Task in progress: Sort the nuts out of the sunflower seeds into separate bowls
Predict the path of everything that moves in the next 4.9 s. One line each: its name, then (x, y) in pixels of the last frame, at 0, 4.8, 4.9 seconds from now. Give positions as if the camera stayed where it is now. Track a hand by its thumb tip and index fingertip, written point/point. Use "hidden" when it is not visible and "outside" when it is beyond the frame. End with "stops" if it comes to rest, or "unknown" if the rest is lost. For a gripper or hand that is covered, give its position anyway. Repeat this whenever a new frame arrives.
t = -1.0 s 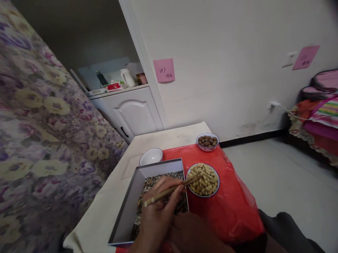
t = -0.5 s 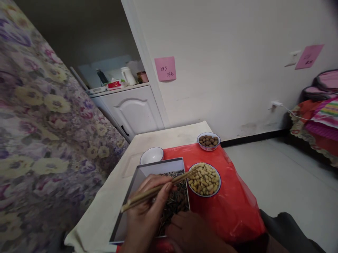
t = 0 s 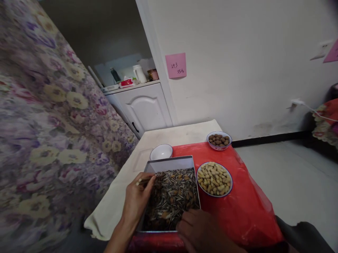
wooden chopsticks: (148, 180) (129, 197) (130, 198)
left hand: (155, 177)/(156, 177) (136, 194)/(139, 193) (137, 195)/(139, 194)

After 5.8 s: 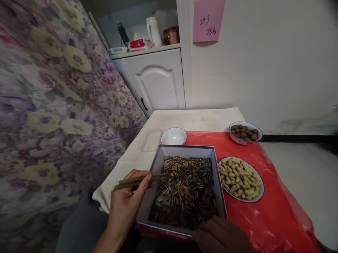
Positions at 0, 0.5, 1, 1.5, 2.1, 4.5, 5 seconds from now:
wooden chopsticks: (140, 181) (144, 181) (138, 185) (207, 186) (203, 187) (160, 185) (147, 192)
left hand: (152, 177)/(152, 176) (155, 178)/(156, 177) (150, 182)/(152, 181) (222, 184)/(227, 185) (221, 183)/(228, 181) (170, 183)/(174, 180) (160, 192)/(161, 195)
right hand: (201, 235)/(195, 237) (202, 236)/(194, 235) (202, 234)/(196, 237) (193, 231)/(199, 237) (190, 232)/(199, 236) unknown

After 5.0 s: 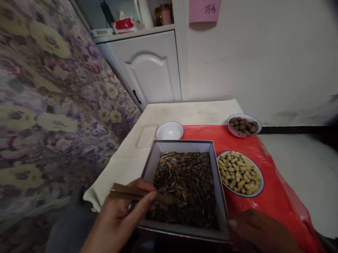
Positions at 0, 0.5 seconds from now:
wooden chopsticks: (140, 195) (125, 201)
left hand: (154, 194)/(156, 197) (142, 201)/(143, 202)

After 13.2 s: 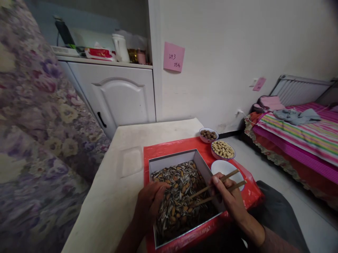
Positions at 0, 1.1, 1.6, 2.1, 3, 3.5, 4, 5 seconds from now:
wooden chopsticks: (215, 189) (215, 192) (216, 184) (214, 189) (214, 191) (212, 196) (211, 196) (283, 185)
brown almond: hidden hidden hidden hidden hidden hidden (185, 205) (225, 176)
right hand: (214, 178)/(210, 187) (213, 180)/(210, 190) (213, 177)/(209, 183) (211, 179)/(209, 188) (209, 181)/(210, 193) (206, 188)/(206, 201) (205, 188)/(205, 199) (287, 177)/(277, 176)

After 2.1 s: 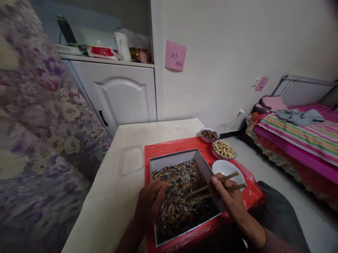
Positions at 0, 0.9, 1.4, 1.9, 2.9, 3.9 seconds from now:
wooden chopsticks: (215, 188) (215, 190) (213, 195) (212, 195) (285, 185) (224, 184)
brown almond: hidden hidden hidden (186, 204) (227, 176) hidden
right hand: (213, 178)/(210, 188) (211, 180)/(210, 192) (207, 187)/(207, 200) (206, 187)/(206, 198) (290, 177)/(279, 176) (218, 178)/(217, 186)

